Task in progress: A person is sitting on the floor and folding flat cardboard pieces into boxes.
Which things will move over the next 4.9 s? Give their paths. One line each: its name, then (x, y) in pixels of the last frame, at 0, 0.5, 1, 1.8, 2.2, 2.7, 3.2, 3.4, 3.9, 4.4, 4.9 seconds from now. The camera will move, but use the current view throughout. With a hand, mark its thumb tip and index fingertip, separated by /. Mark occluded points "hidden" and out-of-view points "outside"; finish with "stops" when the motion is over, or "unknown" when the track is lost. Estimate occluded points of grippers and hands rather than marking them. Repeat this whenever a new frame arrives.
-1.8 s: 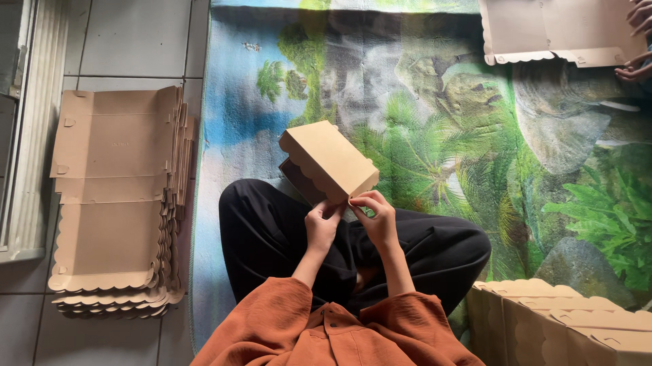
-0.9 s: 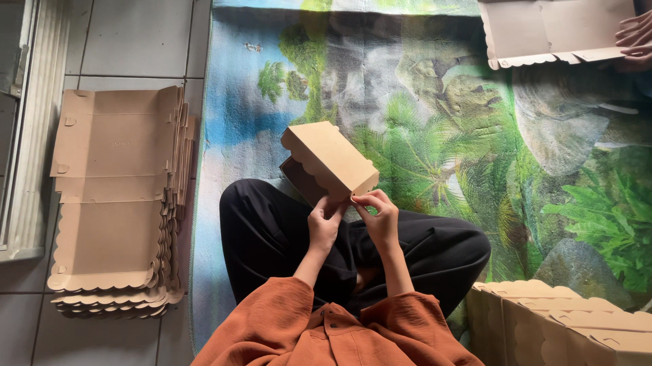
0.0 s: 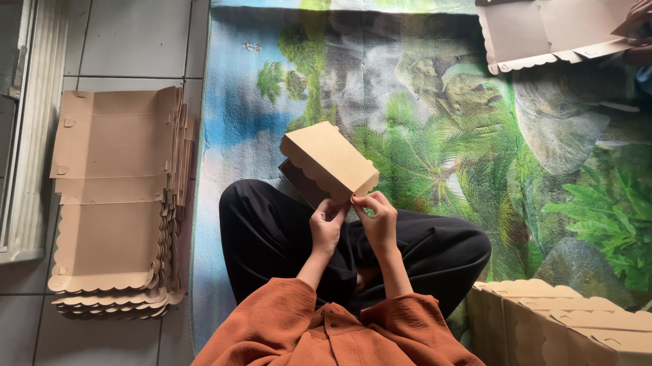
brown scalloped cardboard box: (328, 165) (330, 164) (330, 164) (329, 165) (331, 165) (344, 154) stops
left hand: (350, 205)/(344, 202) (353, 203)/(349, 199) (355, 203)/(352, 203) (337, 197)/(350, 203) (324, 187)/(323, 184) (305, 152)/(299, 152) (313, 158)/(302, 158) (318, 165)/(302, 161) (321, 176)/(304, 169) (326, 180)/(305, 173) (327, 178)/(317, 175)
right hand: (353, 203)/(353, 200) (356, 201)/(355, 199) (354, 208)/(356, 205) (356, 202)/(358, 203) (360, 201)/(365, 203) (375, 188)/(379, 190) (378, 194)/(370, 173) (370, 200)/(367, 174) (364, 201)/(370, 176) (371, 194)/(376, 176) (371, 195)/(380, 178)

